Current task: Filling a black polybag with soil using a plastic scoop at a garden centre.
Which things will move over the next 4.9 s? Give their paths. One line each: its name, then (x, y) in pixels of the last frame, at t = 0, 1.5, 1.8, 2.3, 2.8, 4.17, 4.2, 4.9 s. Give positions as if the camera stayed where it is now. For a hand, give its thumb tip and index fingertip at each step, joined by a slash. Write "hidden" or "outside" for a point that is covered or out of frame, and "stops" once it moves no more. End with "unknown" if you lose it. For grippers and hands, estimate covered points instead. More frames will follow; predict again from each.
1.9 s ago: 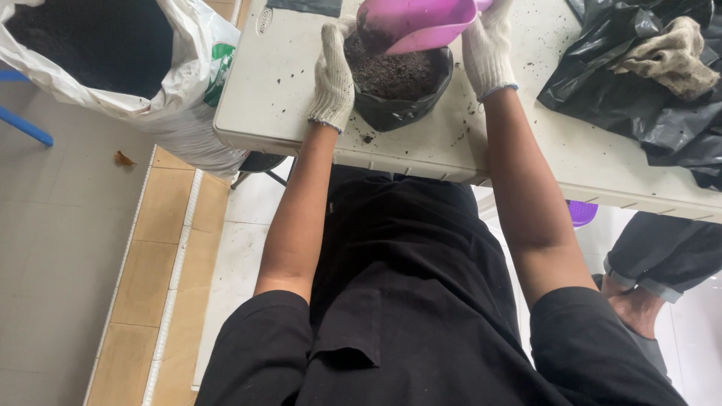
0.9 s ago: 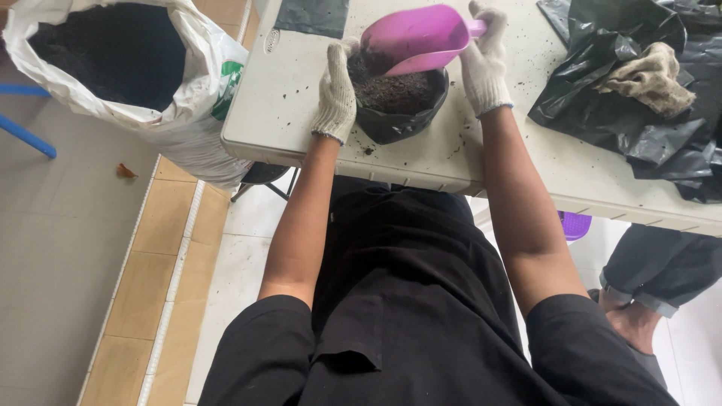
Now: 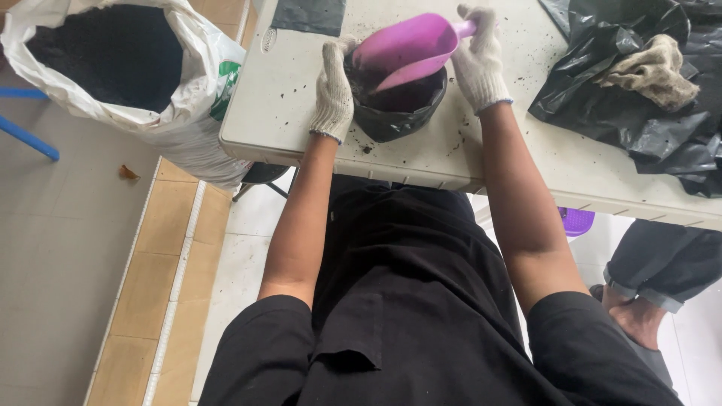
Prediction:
pink plastic scoop: (411, 50) (404, 55) (421, 30) (445, 19) (439, 20) (413, 46) (418, 38) (431, 22)
left hand: (328, 46)/(351, 43) (325, 44)/(355, 36) (326, 47)/(354, 36) (331, 48)/(362, 37) (332, 51)/(358, 40) (338, 69)/(340, 41) (342, 76)/(331, 44) (335, 83)/(336, 46)
right hand: (444, 25)/(465, 21) (435, 38)/(455, 26) (461, 23)/(475, 26) (480, 22)/(490, 26) (475, 20)/(486, 22) (448, 38)/(467, 25) (453, 35)/(471, 23) (469, 15)/(483, 16)

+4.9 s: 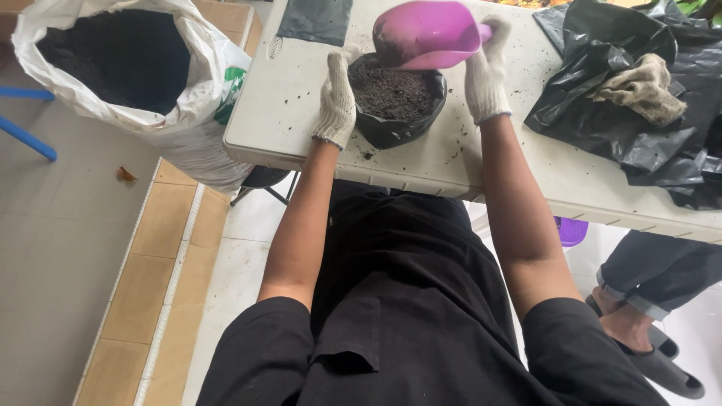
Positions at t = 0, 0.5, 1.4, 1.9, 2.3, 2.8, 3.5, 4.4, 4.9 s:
pink plastic scoop: (431, 35) (404, 68) (410, 59) (405, 68) (408, 63) (422, 44) (417, 50) (406, 65) (422, 46)
left hand: (336, 91)/(339, 55) (330, 57)/(359, 49) (330, 54)/(354, 46) (328, 56)/(358, 48) (331, 55)/(358, 48) (331, 57)/(357, 47) (332, 57)/(340, 54) (330, 59)/(357, 49) (333, 59)/(360, 49)
right hand: (468, 29)/(481, 30) (435, 53)/(455, 46) (443, 48)/(463, 43) (434, 56)/(454, 45) (440, 51)/(460, 44) (455, 41)/(474, 40) (448, 54)/(464, 37) (440, 53)/(455, 46) (465, 65)/(474, 17)

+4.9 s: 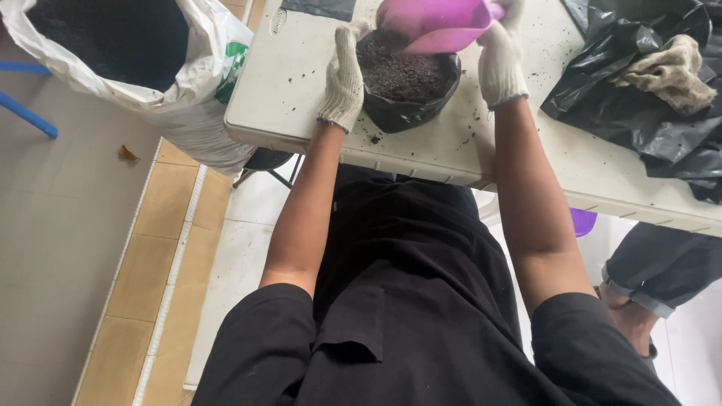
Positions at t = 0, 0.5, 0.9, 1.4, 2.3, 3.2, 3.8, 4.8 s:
pink plastic scoop: (438, 21) (421, 38) (420, 37) (430, 35) (421, 52) (425, 48) (439, 40) (437, 41)
left hand: (342, 33)/(370, 24) (340, 32)/(367, 21) (332, 29)/(361, 18) (338, 32)/(363, 18) (331, 31)/(347, 26) (332, 32)/(359, 24) (336, 34)/(346, 28) (335, 33)/(372, 23)
right hand: (483, 43)/outside (459, 36)/outside (460, 37)/(476, 0) (483, 24)/(479, 25) (465, 48)/(466, 18) (467, 44)/outside (479, 38)/outside (506, 55)/(514, 39)

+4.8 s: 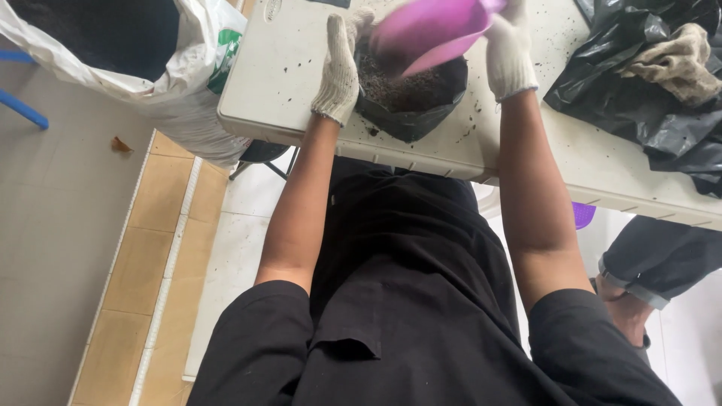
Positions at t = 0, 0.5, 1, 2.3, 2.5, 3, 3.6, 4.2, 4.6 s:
pink plastic scoop: (435, 32) (424, 45) (467, 17) (442, 35) (447, 24) (432, 38) (436, 32) (443, 23) (434, 31)
left hand: (330, 22)/(368, 12) (335, 23)/(372, 12) (341, 27)/(343, 13) (339, 25)/(369, 18) (339, 24)/(376, 18) (326, 22)/(364, 18) (326, 27)/(328, 20) (329, 24)/(330, 17) (328, 28)/(337, 24)
right hand: (506, 46)/(514, 29) (462, 28)/outside (501, 15)/outside (479, 22)/outside (511, 23)/outside (472, 26)/(482, 1) (485, 20)/(469, 19) (493, 31)/(490, 38) (496, 36)/(510, 32)

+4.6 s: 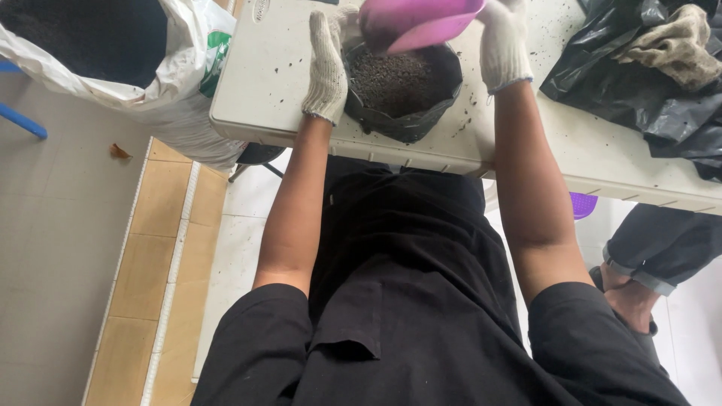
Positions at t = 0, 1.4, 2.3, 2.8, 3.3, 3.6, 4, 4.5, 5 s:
pink plastic scoop: (424, 18) (415, 36) (429, 30) (438, 26) (463, 5) (445, 19) (417, 40) (418, 47) (414, 52)
left hand: (313, 19)/(323, 15) (316, 24)/(342, 13) (321, 21)/(350, 12) (324, 22)/(353, 14) (323, 21)/(339, 15) (327, 20)/(365, 10) (325, 25)/(359, 15) (327, 26)/(365, 17) (323, 27)/(364, 17)
right hand: (488, 20)/(502, 16) (451, 26)/(458, 7) (491, 21)/outside (495, 17)/(491, 1) (505, 7)/outside (495, 15)/(489, 14) (451, 20)/(466, 0) (460, 32)/(473, 16) (451, 29)/(463, 18)

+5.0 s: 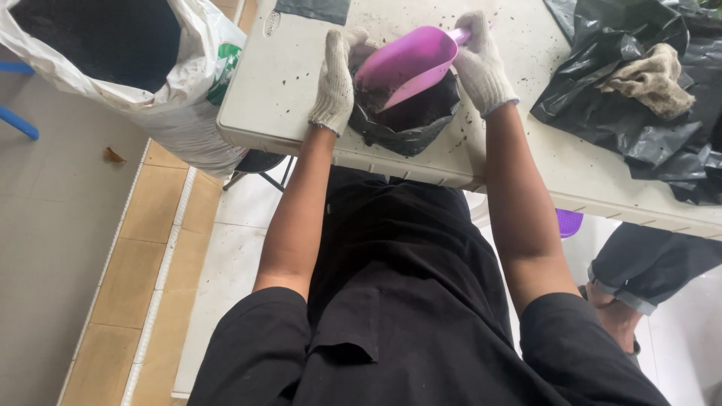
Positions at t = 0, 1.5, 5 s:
pink plastic scoop: (411, 64) (412, 73) (436, 42)
right hand: (445, 45)/(456, 36) (441, 50)/(453, 40) (486, 36)/(495, 30)

